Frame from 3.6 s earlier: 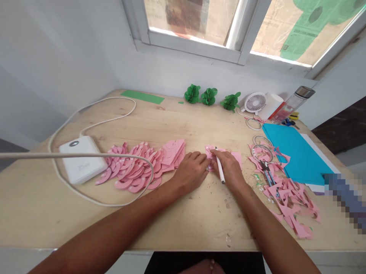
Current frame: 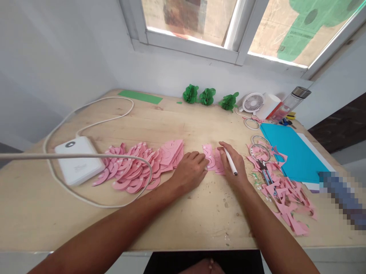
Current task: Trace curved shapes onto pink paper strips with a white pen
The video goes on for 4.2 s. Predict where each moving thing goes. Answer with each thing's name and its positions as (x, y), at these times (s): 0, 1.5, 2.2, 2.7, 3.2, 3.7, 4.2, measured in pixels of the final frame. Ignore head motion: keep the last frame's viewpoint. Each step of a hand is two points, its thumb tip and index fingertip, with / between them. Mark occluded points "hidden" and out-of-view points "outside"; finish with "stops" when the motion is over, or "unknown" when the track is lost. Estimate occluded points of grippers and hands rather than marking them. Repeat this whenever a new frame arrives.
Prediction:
white pen: (230, 160) (222, 165) stops
right hand: (222, 152)/(218, 144) (215, 158)/(209, 151) stops

